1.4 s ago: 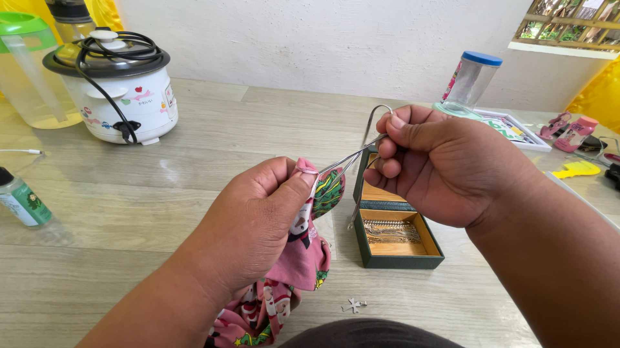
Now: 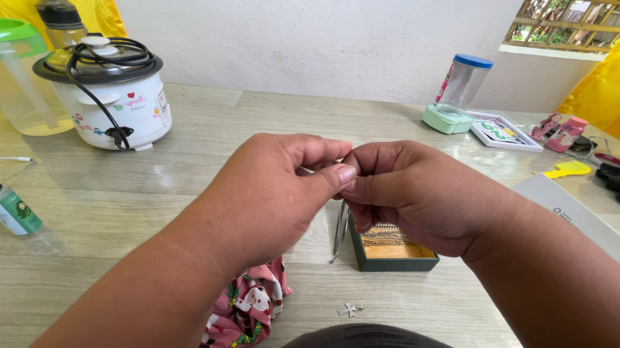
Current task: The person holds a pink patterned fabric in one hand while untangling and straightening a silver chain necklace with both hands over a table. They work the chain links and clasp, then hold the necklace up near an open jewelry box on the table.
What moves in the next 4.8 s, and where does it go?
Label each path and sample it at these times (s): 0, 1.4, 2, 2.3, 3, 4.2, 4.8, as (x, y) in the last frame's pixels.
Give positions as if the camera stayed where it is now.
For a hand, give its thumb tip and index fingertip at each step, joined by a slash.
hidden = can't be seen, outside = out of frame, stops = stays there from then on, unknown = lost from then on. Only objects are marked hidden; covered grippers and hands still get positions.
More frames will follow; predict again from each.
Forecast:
silver chain necklace: (341, 222) (263, 138) (255, 137) (252, 151) (338, 280) (315, 166) (328, 203)
left hand: (347, 175)/(345, 157) (132, 124)/(146, 134) (66, 135)/(82, 144) (62, 146)/(78, 147) (328, 191)/(335, 199) (308, 160)/(313, 180) (321, 196)/(325, 216)
right hand: (344, 181)/(333, 190) (387, 154)/(390, 162) (420, 143)/(419, 153) (427, 155)/(425, 165) (376, 207)/(375, 219) (387, 160)/(385, 172) (401, 172)/(398, 179)

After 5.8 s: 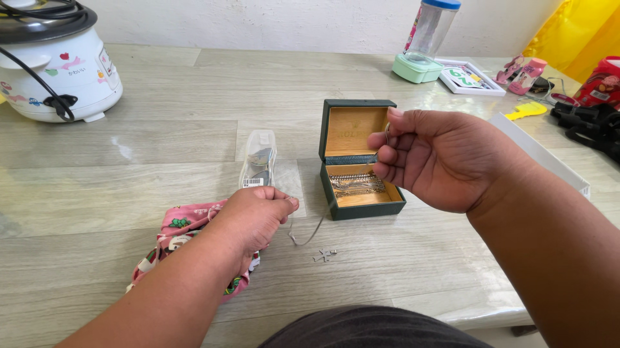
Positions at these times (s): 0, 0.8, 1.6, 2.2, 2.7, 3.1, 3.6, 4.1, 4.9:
silver chain necklace: (322, 220) (354, 212) (331, 222) (313, 216) (299, 234) (309, 234) (300, 219) (307, 195) (279, 92)
silver cross pendant: (324, 256) (329, 257) (300, 190) (264, 119) (273, 124) (223, 106) hidden hidden hidden
left hand: (297, 204)/(293, 214) (327, 255)/(325, 246) (308, 176)/(307, 182) (272, 115)/(276, 123) (274, 112)/(275, 123) (227, 97)/(230, 103) (288, 125)/(293, 122) (330, 127)/(327, 142) (149, 98)/(158, 116)
right hand: (398, 111)/(394, 122) (397, 121)/(387, 130) (390, 112)/(377, 121) (335, 111)/(326, 111) (325, 123)/(314, 117) (346, 97)/(336, 91) (320, 75)/(309, 69) (334, 50)/(327, 36) (429, 64)/(421, 55)

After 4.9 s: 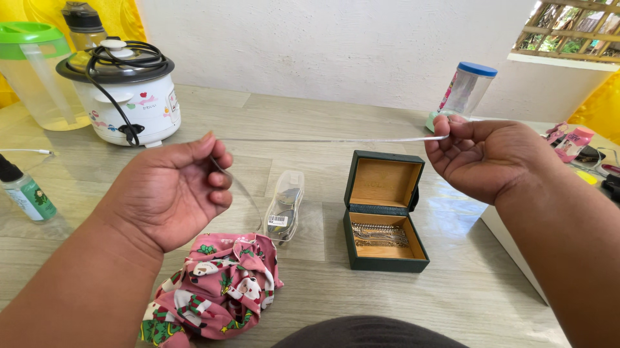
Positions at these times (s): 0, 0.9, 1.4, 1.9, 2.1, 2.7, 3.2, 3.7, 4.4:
silver chain necklace: (315, 140) (315, 213) (336, 247) (347, 241) (335, 247) (334, 236) (346, 243) (348, 241) (342, 236)
left hand: (208, 137)/(212, 151) (214, 158)/(217, 169) (317, 148)/(325, 159) (348, 141)/(348, 146) (349, 143)/(347, 151) (344, 145)/(340, 156) (347, 149)/(336, 168) (338, 148)/(330, 163) (334, 142)/(334, 160)
right hand: (456, 127)/(450, 118) (439, 137)/(433, 132) (392, 141)/(380, 132) (379, 141)/(371, 129) (372, 148)/(365, 140) (353, 157)/(346, 163) (355, 159)/(348, 162) (345, 160)/(348, 161) (345, 153)/(346, 158)

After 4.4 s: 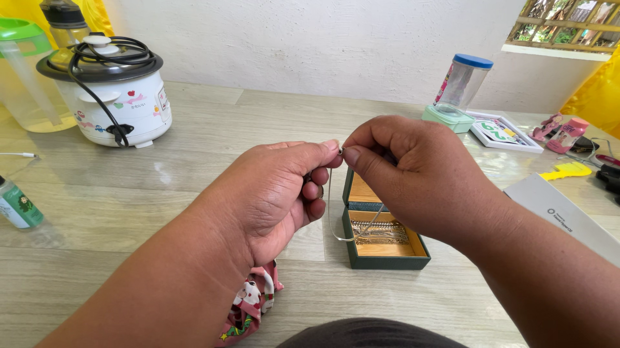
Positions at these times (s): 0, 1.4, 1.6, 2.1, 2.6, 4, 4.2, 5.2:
silver chain necklace: (345, 240) (310, 259) (317, 257) (344, 253) (345, 250) (334, 254) (318, 254) (332, 257)
silver cross pendant: hidden hidden hidden (310, 179) (323, 178) (312, 187) (314, 185) (310, 154)
left hand: (333, 143)/(334, 162) (324, 182)/(322, 200) (327, 181)/(327, 199) (319, 160)/(315, 180) (335, 157)/(328, 181) (329, 162)/(345, 175) (333, 161)/(342, 174) (307, 150)/(334, 150)
right hand: (345, 154)/(346, 158) (337, 209)/(333, 212) (355, 173)/(326, 173) (376, 148)/(372, 158) (352, 163)/(346, 161) (363, 143)/(357, 138) (363, 143)/(357, 140) (358, 146)/(352, 151)

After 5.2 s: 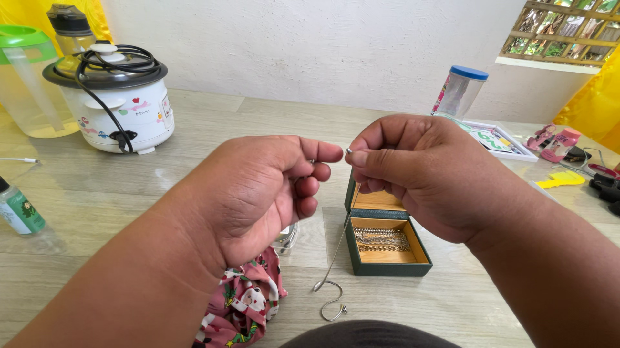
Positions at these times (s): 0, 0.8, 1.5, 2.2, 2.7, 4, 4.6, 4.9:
silver chain necklace: (332, 263) (332, 265) (331, 264) (332, 262) (336, 261) (348, 263) (344, 260) (341, 260)
silver cross pendant: (312, 161) (327, 155) (337, 158) (347, 153) (347, 153) (339, 161) (328, 178) (329, 181)
left hand: (308, 158)/(335, 158) (319, 150)/(323, 150) (323, 158)/(328, 138) (343, 165)/(340, 149) (330, 144)/(340, 166) (334, 155)/(328, 173) (322, 142)/(325, 165) (327, 162)/(332, 174)
right hand: (359, 155)/(353, 159) (359, 155)/(350, 152) (352, 157)/(341, 152) (365, 144)/(353, 144) (360, 149)/(352, 155) (349, 168)/(345, 175) (347, 174)/(341, 169) (343, 178)/(338, 173)

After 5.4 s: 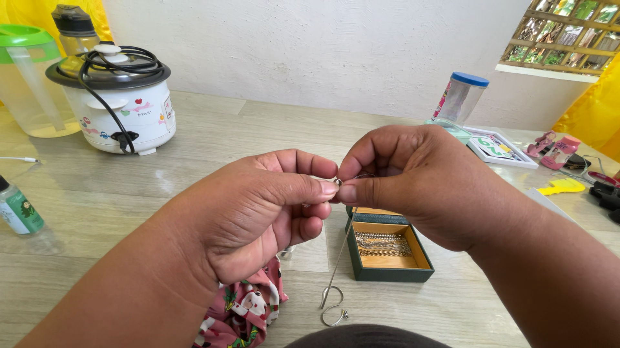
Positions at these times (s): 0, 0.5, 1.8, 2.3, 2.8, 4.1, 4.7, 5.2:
silver chain necklace: (338, 259) (347, 254) (319, 255) (326, 257) (350, 257) (450, 187) (382, 250) (356, 259)
silver cross pendant: (336, 183) (327, 179) (337, 167) hidden hidden hidden hidden hidden
left hand: (329, 186)/(333, 173) (327, 174)/(347, 166) (347, 171)/(338, 181) (341, 170)/(334, 190) (347, 153)/(340, 181) (322, 137)/(312, 152) (370, 151)/(359, 166) (381, 162)/(369, 182)
right hand: (348, 191)/(344, 181) (362, 172)/(357, 170) (347, 175)/(347, 158) (342, 187)/(341, 183) (348, 178)/(344, 191) (444, 175)/(446, 191) (409, 200)/(389, 199) (378, 176)/(357, 189)

